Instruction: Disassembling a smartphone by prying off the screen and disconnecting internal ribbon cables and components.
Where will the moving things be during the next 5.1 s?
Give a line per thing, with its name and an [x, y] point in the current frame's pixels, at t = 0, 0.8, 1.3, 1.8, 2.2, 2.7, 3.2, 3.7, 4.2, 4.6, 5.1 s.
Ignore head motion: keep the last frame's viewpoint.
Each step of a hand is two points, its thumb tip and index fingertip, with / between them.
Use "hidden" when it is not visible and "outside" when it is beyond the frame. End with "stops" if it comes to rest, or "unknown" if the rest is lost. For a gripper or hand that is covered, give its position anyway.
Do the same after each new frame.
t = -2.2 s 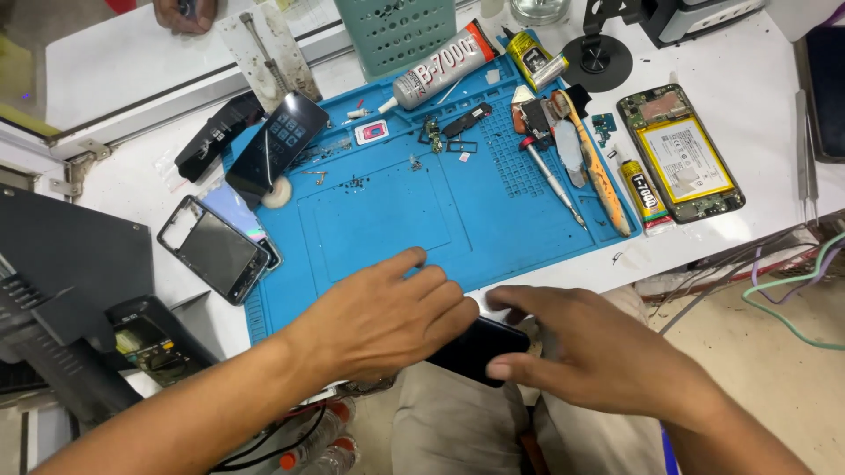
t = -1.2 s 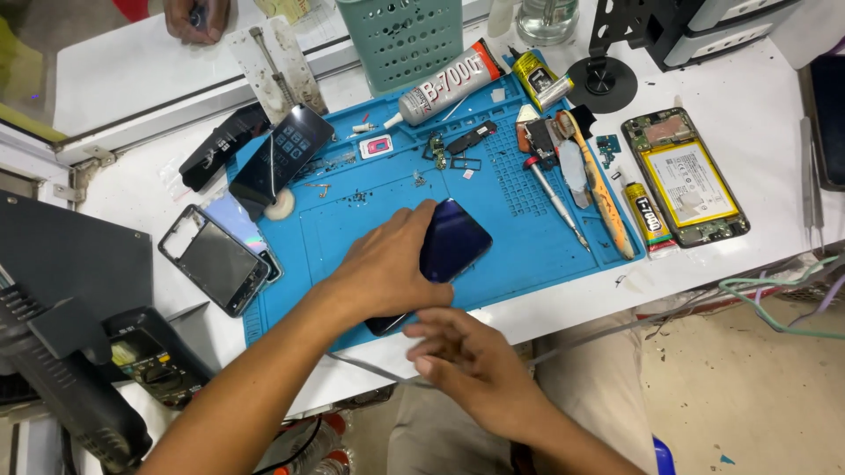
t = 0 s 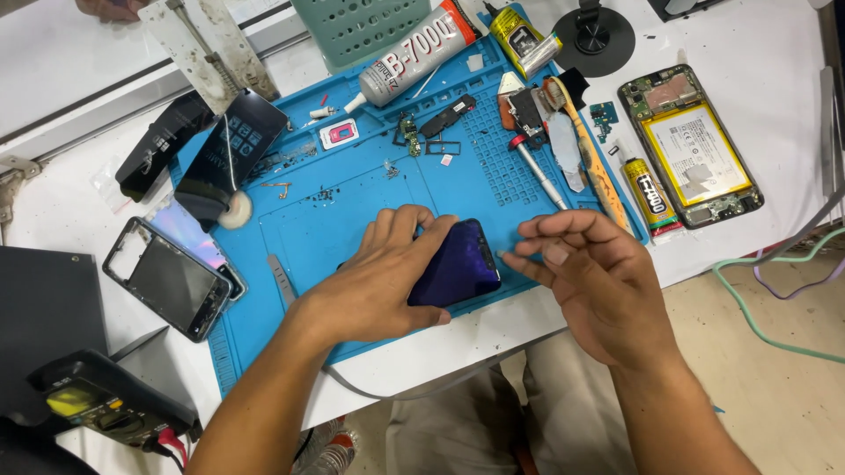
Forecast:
black smartphone with dark screen: [429, 270] [420, 307] [424, 310] [433, 309] [435, 302] [422, 289] [426, 292] [428, 277] [422, 271] stops
grey charging cable: [370, 395] [378, 392] [379, 397] stops
left hand: [451, 322]/[457, 222] [433, 344]/[458, 258] [430, 348]/[470, 245] [433, 353]/[479, 253] [436, 350]/[477, 247] [423, 340]/[460, 232] [429, 339]/[462, 232] [442, 325]/[451, 223] [445, 317]/[446, 222] [450, 313]/[441, 223] [454, 309]/[434, 226]
right hand: [553, 247]/[541, 231] [494, 314]/[488, 299] [492, 305]/[489, 317] [502, 306]/[497, 330] [505, 296]/[496, 317] [499, 303]/[475, 298] [495, 303]/[488, 325] [531, 257]/[520, 238] [533, 243]/[520, 226] [530, 246]/[519, 225] [542, 235]/[533, 218]

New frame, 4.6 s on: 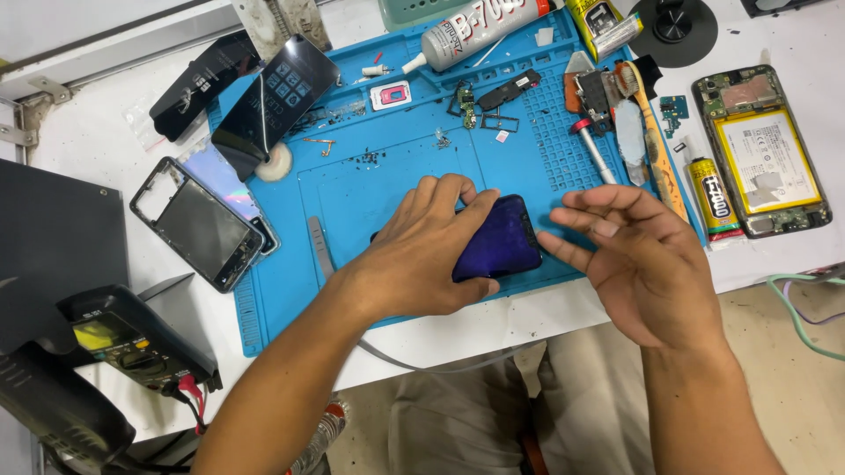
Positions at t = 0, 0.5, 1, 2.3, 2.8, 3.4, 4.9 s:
left hand: [495, 290]/[496, 197] [500, 287]/[491, 198] [500, 285]/[494, 203] [496, 284]/[487, 196] [496, 282]/[492, 196] [499, 282]/[500, 197] [414, 185]/[429, 166]
right hand: [598, 228]/[591, 205] [613, 219]/[606, 199] [607, 220]/[606, 201] [607, 232]/[592, 200] [605, 236]/[597, 207] [609, 241]/[606, 209] [612, 237]/[608, 220]

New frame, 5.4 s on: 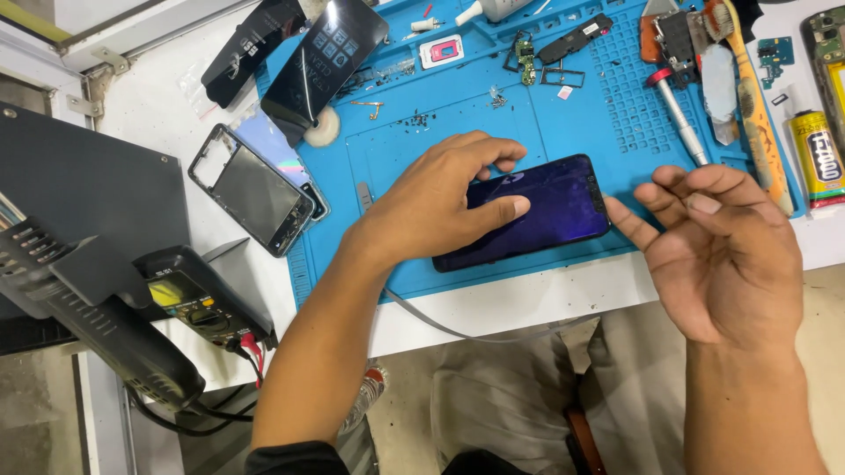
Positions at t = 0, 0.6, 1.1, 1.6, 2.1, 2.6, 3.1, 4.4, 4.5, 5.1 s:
black smartphone with dark screen: [519, 214] [536, 206] [539, 199] [534, 199] [533, 197] [533, 194] [529, 194] [529, 198] [527, 195] [523, 193]
left hand: [521, 203]/[524, 156] [549, 268]/[544, 160] [548, 258]/[541, 151] [541, 257]/[544, 150] [553, 252]/[550, 141] [552, 253]/[546, 138] [548, 254]/[541, 135] stops
right hand: [691, 205]/[695, 188] [701, 204]/[706, 190] [673, 210]/[663, 185] [619, 227]/[599, 187] [575, 246]/[560, 225] [501, 266]/[495, 293] [508, 266]/[501, 294] [530, 249]/[562, 292] [534, 243]/[553, 278] [527, 214]/[532, 191]

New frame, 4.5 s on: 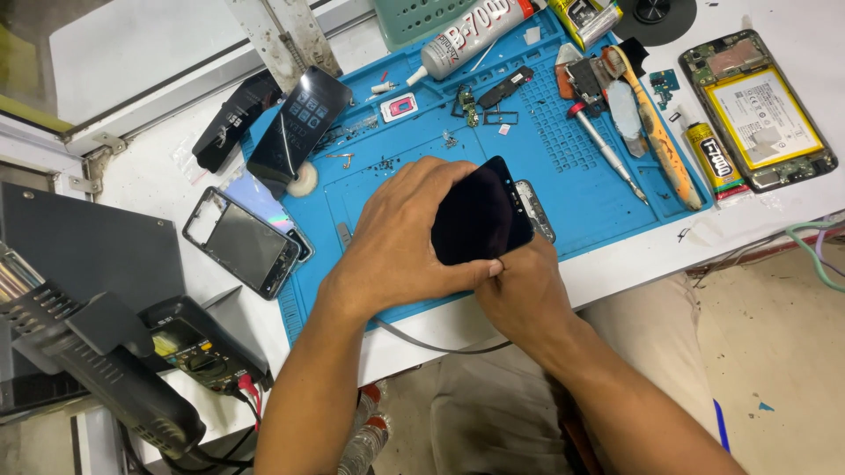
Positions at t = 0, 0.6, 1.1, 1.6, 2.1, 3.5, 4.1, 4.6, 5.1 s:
black smartphone with dark screen: [475, 216] [471, 216] [472, 218] [461, 217] [451, 216] [492, 220] [502, 223] [506, 226] [501, 234]
red plastic backing film: hidden hidden hidden hidden hidden [736, 309] [735, 279] hidden hidden
left hand: [494, 267]/[479, 170] [496, 266]/[478, 165] [495, 267]/[482, 169] [491, 264]/[480, 171] [480, 261]/[464, 160] [506, 265]/[491, 170] [519, 268]/[506, 173] [523, 269]/[513, 178] [522, 274]/[511, 190]
right hand: [493, 258]/[511, 286] [483, 234]/[484, 214] [483, 221]/[479, 204] [471, 216]/[469, 207] [474, 177]/[467, 175] [760, 340]/[762, 333] [736, 305]/[742, 303] [692, 296]/[691, 292] [699, 275]/[700, 266]

